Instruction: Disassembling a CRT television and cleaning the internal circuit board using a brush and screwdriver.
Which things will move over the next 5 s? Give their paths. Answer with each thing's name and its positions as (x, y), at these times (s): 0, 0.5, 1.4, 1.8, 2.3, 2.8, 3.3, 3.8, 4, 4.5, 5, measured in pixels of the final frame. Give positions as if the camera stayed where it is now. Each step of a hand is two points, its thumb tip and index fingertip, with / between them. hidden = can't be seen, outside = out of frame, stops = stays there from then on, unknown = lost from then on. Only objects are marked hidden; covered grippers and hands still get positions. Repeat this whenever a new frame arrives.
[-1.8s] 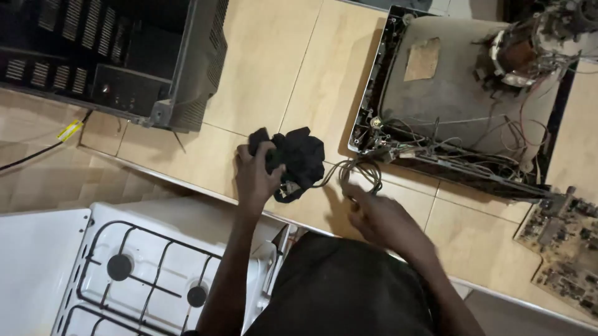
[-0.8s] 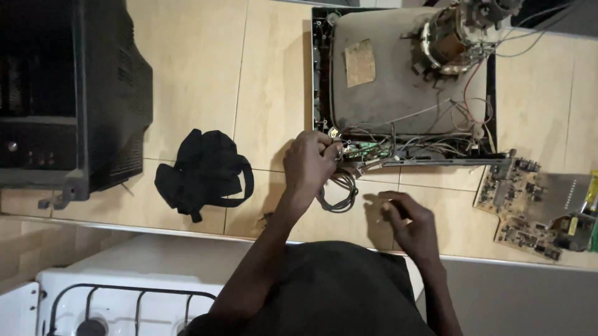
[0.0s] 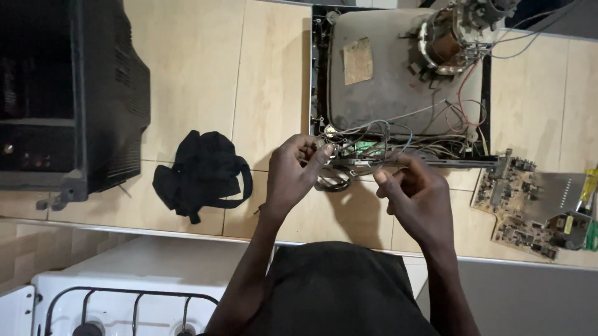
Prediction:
coiled grey power cord: (332, 175) (321, 161) (269, 191) (213, 196) (218, 183) (221, 188) (225, 181) (214, 168) stops
left hand: (328, 148)/(321, 149) (303, 150)/(302, 150) (213, 169)/(226, 156) (133, 158)/(159, 145) (139, 160)/(160, 151) (170, 173)/(184, 169) (193, 139)/(200, 153) (284, 122)/(281, 109) (314, 136)/(330, 113) (318, 132)/(325, 126) (288, 133)/(321, 105)
right hand: (378, 176)/(384, 158) (421, 167)/(420, 166) (415, 142)/(406, 116) (354, 170)/(345, 128) (342, 114)/(342, 110) (463, 127)/(463, 128) (443, 126)/(443, 133) (446, 123)/(442, 129) (440, 126)/(437, 129) (437, 131)/(432, 131) (435, 130)/(433, 134)

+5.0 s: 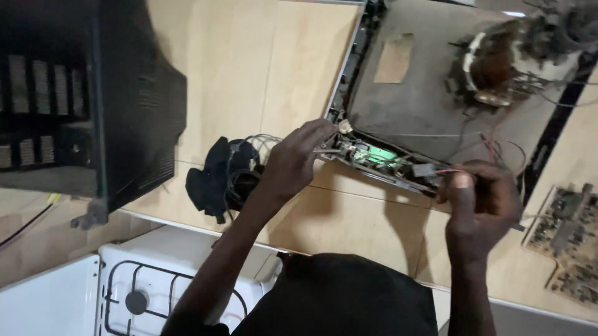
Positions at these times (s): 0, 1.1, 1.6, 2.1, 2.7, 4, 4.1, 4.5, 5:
CRT tube in television front frame: (448, 89) (448, 89) (442, 102) (439, 99) (442, 98) (330, 46) (334, 40) (332, 44) (304, 50)
left hand: (302, 153)/(338, 126) (270, 184)/(273, 168) (346, 73)/(334, 107) (357, 58)/(336, 83) (355, 47)/(342, 76) (171, 23)/(192, 10) (191, 15)/(189, 5) (205, 25)/(181, 4) (194, 123)/(182, 96)
right hand: (463, 173)/(461, 175) (565, 208)/outside (558, 143)/(543, 170) (538, 131)/(543, 131) (540, 126)/(554, 142) outside outside outside (472, 150)/(509, 124)

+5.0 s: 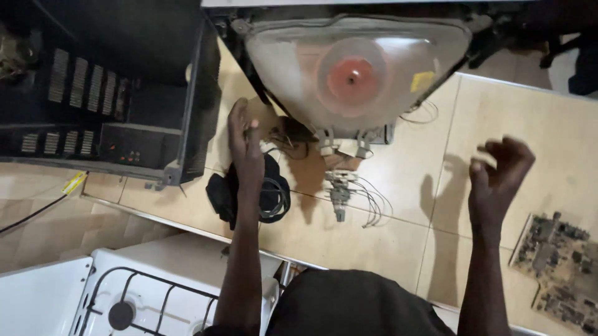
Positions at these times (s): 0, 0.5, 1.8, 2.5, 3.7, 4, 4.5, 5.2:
brown circuit board: (562, 266) (562, 266) (562, 266) (562, 266) (573, 263) (547, 245) (519, 232) (486, 222)
left hand: (253, 122)/(244, 100) (312, 183)/(320, 206) (347, 224)/(357, 231) (326, 218)/(337, 227) (539, 260)/(494, 221) (547, 263)/(516, 234) (491, 269)/(510, 261) (473, 235)/(456, 209)
right hand: (479, 160)/(506, 141) (487, 255)/(505, 242) (502, 260)/(509, 246) (539, 273)/(550, 257) outside outside (498, 269)/(511, 268) (530, 259)/(539, 275)

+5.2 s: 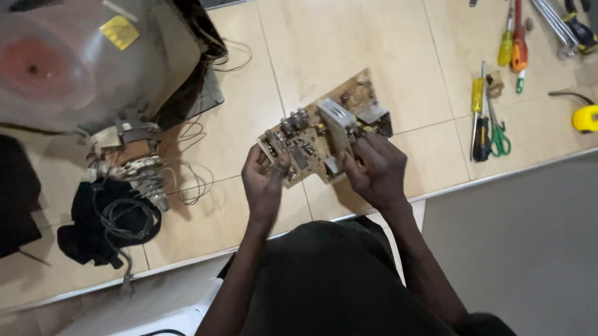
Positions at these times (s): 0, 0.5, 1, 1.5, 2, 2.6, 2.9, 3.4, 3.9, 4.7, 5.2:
brown circuit board: (325, 133) (317, 146) (318, 143) (319, 146) (319, 146) (319, 146) (319, 146) (319, 145) (324, 147) stops
green and white toothbrush: (522, 75) (522, 75) (522, 75) (522, 75) (535, 54) (533, 112) (454, 135) (267, 193) stops
left hand: (287, 156)/(275, 138) (277, 137)/(275, 134) (266, 137)/(259, 132) (266, 148)/(262, 142) (289, 168)/(284, 162) (284, 162)/(274, 151) (286, 176)/(254, 137) (276, 188)/(251, 136) (278, 192)/(255, 134) stops
right hand: (343, 150)/(357, 160) (331, 135)/(341, 143) (417, 107)/(414, 114) (543, 99)/(542, 101) (523, 86)/(528, 81) (521, 142)/(524, 137) (454, 166)/(454, 170) (303, 217)/(298, 202) (302, 218)/(291, 199) (301, 218)/(297, 202) (299, 206)/(292, 191)

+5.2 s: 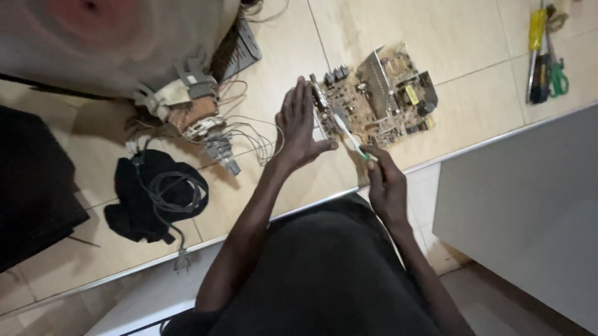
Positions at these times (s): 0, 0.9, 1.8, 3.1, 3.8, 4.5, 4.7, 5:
green and white toothbrush: (354, 140) (356, 151) (363, 137) (357, 131) (359, 138) (353, 141) (377, 139) (440, 76)
left hand: (338, 148)/(311, 84) (344, 154)/(314, 87) (343, 150)/(313, 82) (338, 148)/(309, 83) (342, 150)/(311, 84) (339, 150)/(310, 83) (341, 147)/(311, 83) (337, 113)/(320, 68)
right hand: (374, 158)/(363, 142) (376, 180)/(366, 159) (355, 160)/(364, 144) (354, 160)/(354, 138) (365, 168)/(360, 146) (363, 169)/(350, 147) (395, 162)/(383, 143) (407, 109)/(429, 90)

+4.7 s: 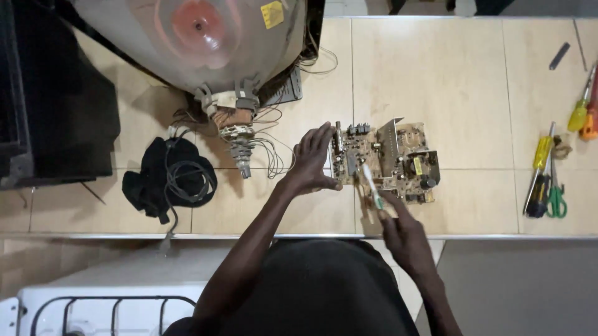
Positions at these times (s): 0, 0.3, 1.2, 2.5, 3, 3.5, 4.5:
brown circuit board: (385, 161) (385, 163) (389, 138) stops
green and white toothbrush: (373, 189) (438, 155) (402, 114) stops
left hand: (342, 190)/(334, 129) (348, 159)/(345, 120) (354, 120)/(356, 97) stops
right hand: (383, 215)/(378, 196) (406, 175)/(430, 165) (393, 139)/(400, 140) stops

